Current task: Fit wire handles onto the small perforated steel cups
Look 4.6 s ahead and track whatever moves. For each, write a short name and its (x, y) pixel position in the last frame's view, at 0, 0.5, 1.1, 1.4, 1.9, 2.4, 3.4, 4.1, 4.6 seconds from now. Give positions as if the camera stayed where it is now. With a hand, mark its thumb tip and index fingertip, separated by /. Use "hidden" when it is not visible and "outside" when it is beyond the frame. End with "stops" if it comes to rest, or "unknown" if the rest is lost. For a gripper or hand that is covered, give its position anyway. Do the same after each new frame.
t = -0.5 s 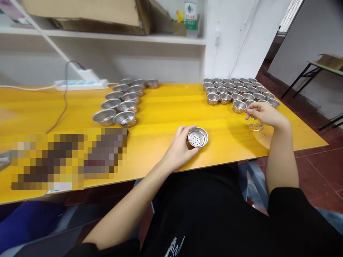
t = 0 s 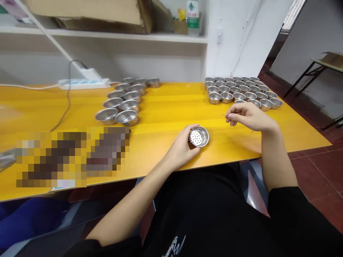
small perforated steel cup: (198, 137) (198, 138) (199, 138) (200, 139) (201, 140) (201, 140) (200, 139) (194, 136) (191, 142)
curved wire handle: (226, 116) (212, 126) (208, 130) (208, 132) (207, 133) (206, 135) (205, 137) (204, 135) (198, 141)
left hand: (197, 146)/(198, 127) (201, 146)/(199, 128) (203, 148)/(202, 128) (203, 149)/(204, 129) (203, 149)/(204, 129) (205, 150)/(206, 129) (208, 144)/(209, 131) (203, 147)/(195, 126) (203, 146)/(194, 132)
right hand: (223, 117)/(227, 119) (208, 123)/(218, 130) (204, 133)/(215, 137) (203, 136)/(213, 140) (203, 138)/(213, 141) (205, 138)/(214, 144) (202, 144)/(211, 147) (202, 140)/(210, 142) (197, 146)/(210, 151)

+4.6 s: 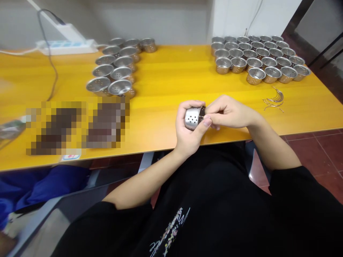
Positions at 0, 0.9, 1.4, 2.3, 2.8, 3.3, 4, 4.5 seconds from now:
left hand: (208, 122)/(198, 106) (208, 122)/(200, 107) (210, 128)/(204, 108) (212, 129)/(206, 110) (210, 127)/(203, 108) (211, 130)/(205, 109) (210, 133)/(204, 106) (219, 141)/(207, 108)
right hand: (201, 122)/(217, 129) (206, 127)/(212, 134) (209, 128)/(217, 135) (212, 128)/(217, 136) (211, 128)/(219, 134) (214, 128)/(219, 133) (205, 122)/(217, 127) (204, 122)/(222, 125)

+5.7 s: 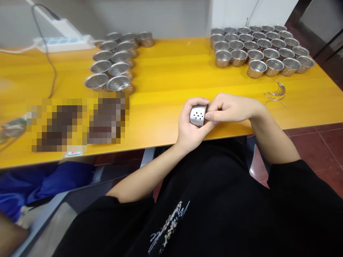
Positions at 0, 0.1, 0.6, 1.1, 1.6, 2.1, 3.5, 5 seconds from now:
small perforated steel cup: (199, 115) (200, 116) (199, 116) (200, 115) (198, 110) (195, 108) (196, 111) (199, 112)
left hand: (223, 131)/(209, 104) (223, 131)/(210, 105) (223, 132)/(210, 105) (223, 131)/(210, 104) (210, 116)/(199, 97) (205, 115)/(198, 96) (202, 110)/(195, 98) (192, 106)/(196, 99)
right hand: (206, 118)/(221, 120) (207, 119)/(221, 120) (206, 120)/(221, 123) (204, 120)/(219, 123) (205, 109)/(206, 109) (203, 118)/(214, 120) (204, 107)/(206, 112) (208, 112)/(211, 113)

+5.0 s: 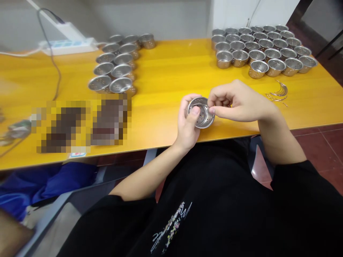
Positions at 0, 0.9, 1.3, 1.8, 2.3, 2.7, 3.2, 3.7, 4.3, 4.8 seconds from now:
small perforated steel cup: (200, 113) (201, 115) (200, 115) (198, 114) (201, 115) (203, 119) stops
curved wire handle: (203, 108) (203, 111) (202, 110) (199, 113) (204, 111) (206, 116) (206, 115) (207, 115) (210, 116) (211, 117)
left hand: (194, 107)/(198, 100) (205, 117)/(201, 102) (207, 116)/(200, 101) (205, 115)/(200, 102) (204, 119)/(201, 102) (202, 125)/(203, 105) (206, 124)/(206, 106) (211, 126)/(208, 107) (217, 131)/(212, 108) (218, 134)/(212, 109)
right hand: (210, 113)/(213, 114) (207, 122)/(215, 122) (207, 120)/(215, 122) (204, 125)/(208, 129) (211, 121)/(214, 125) (213, 110)/(211, 113) (210, 118)/(213, 118) (210, 122)/(214, 123) (214, 127)/(219, 125) (215, 129)/(219, 127)

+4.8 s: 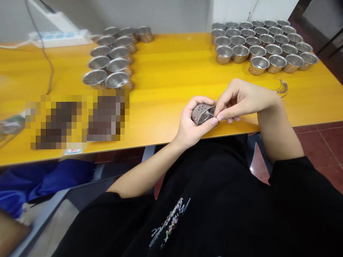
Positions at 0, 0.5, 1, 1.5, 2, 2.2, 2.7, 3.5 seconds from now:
small perforated steel cup: (204, 115) (204, 116) (204, 115) (201, 115) (201, 114) (202, 113) (202, 112) (215, 93)
curved wire handle: (210, 114) (211, 114) (211, 114) (204, 115) (205, 115) (204, 114) (209, 109) (220, 89)
left hand: (217, 131)/(211, 106) (219, 131)/(212, 107) (218, 131)/(211, 107) (200, 108)/(201, 103) (198, 98)/(201, 102) (201, 98)/(203, 101) (205, 99)/(202, 100) (205, 101)/(198, 85)
right hand: (214, 125)/(218, 124) (215, 127)/(218, 126) (216, 127)/(220, 127) (209, 119)/(210, 117) (208, 103)/(218, 96) (207, 102)/(218, 94) (207, 101)/(220, 93) (210, 90)/(219, 89)

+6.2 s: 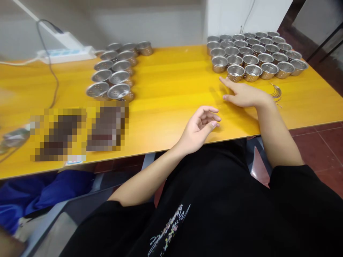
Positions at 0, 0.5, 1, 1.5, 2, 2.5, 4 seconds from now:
small perforated steel cup: (145, 49) (145, 49) (145, 49) (145, 49) (145, 49) (145, 49) (209, 89)
left hand: (217, 122)/(217, 113) (219, 124)/(218, 115) (219, 123)/(219, 116) (224, 139)/(228, 130) (186, 70)/(166, 56) (160, 62)/(137, 46) (207, 104)/(204, 92)
right hand: (222, 99)/(219, 76) (217, 96)/(217, 75) (218, 99)/(217, 80) (218, 102)/(214, 88) (217, 103)/(213, 90) (216, 104)/(212, 91) (267, 83)/(263, 80)

